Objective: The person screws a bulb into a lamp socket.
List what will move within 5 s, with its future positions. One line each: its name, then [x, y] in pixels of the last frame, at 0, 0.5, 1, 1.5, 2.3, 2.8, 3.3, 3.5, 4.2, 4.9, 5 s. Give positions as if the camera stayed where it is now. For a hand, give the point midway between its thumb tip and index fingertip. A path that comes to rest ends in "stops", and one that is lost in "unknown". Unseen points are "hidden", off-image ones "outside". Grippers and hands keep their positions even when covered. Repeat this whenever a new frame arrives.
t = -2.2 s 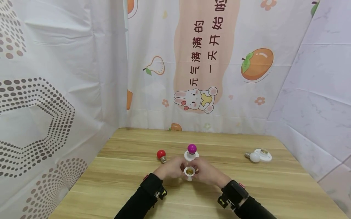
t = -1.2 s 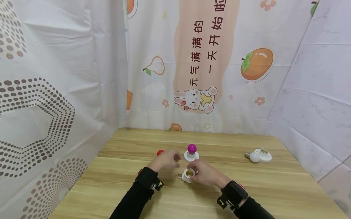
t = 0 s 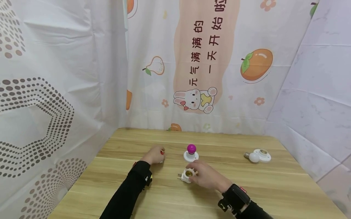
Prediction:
red light bulb: [163, 154] [162, 153] [166, 151] [177, 149] [193, 152] [199, 152] [203, 152] stops
white plug-in lamp socket: [187, 176] [187, 176] [187, 176] [187, 176] [187, 176] [187, 176] [187, 176] [188, 176] [189, 175] [191, 162] [190, 160]
left hand: [168, 154] [165, 155] [172, 153] [182, 149] [198, 155] [198, 158] [193, 171] [192, 179] [191, 181] [191, 167] [191, 165]
right hand: [191, 176] [191, 176] [191, 175] [193, 160] [197, 153] [199, 152] [203, 151] [203, 152] [203, 154] stops

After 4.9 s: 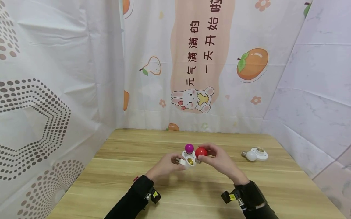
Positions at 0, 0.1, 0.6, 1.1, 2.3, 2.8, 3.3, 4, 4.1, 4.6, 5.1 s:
white plug-in lamp socket: [188, 162] [188, 159] [188, 158] [189, 155] [188, 151] stops
left hand: [189, 166] [189, 164] [191, 160] [191, 157] [192, 152] [191, 150] [191, 150] [190, 148] [191, 149] stops
right hand: [202, 154] [202, 153] [204, 152] [203, 152] [204, 150] [203, 147] stops

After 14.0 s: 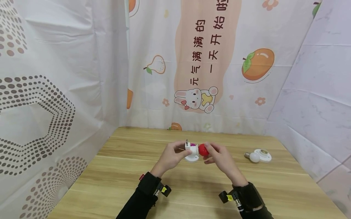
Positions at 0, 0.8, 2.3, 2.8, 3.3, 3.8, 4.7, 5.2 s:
red light bulb: [203, 150] [203, 149] [204, 152] [203, 151] [203, 146] [203, 143] [190, 145] [183, 153]
white plug-in lamp socket: [191, 149] [191, 148] [192, 150] [192, 150] [191, 148] [193, 149] [188, 154] [182, 161]
left hand: [195, 150] [194, 149] [196, 150] [194, 149] [193, 148] [193, 149] [190, 157] [183, 166]
right hand: [206, 146] [205, 151] [205, 150] [205, 149] [201, 152] [200, 150] [192, 152] [187, 160]

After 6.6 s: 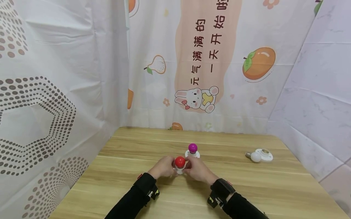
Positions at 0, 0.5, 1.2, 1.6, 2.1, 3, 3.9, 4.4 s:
red light bulb: [180, 162] [178, 159] [174, 155] [172, 152] stops
white plug-in lamp socket: [179, 170] [178, 167] [174, 162] [171, 160] stops
white round-base lamp socket: [264, 155] [264, 155] [264, 155] hidden hidden [260, 152] [265, 157] [270, 163]
left hand: [180, 173] [177, 170] [175, 166] [172, 164] stops
right hand: [185, 168] [199, 164] [233, 144] [252, 139] [258, 147] [263, 150] [271, 156] [276, 160]

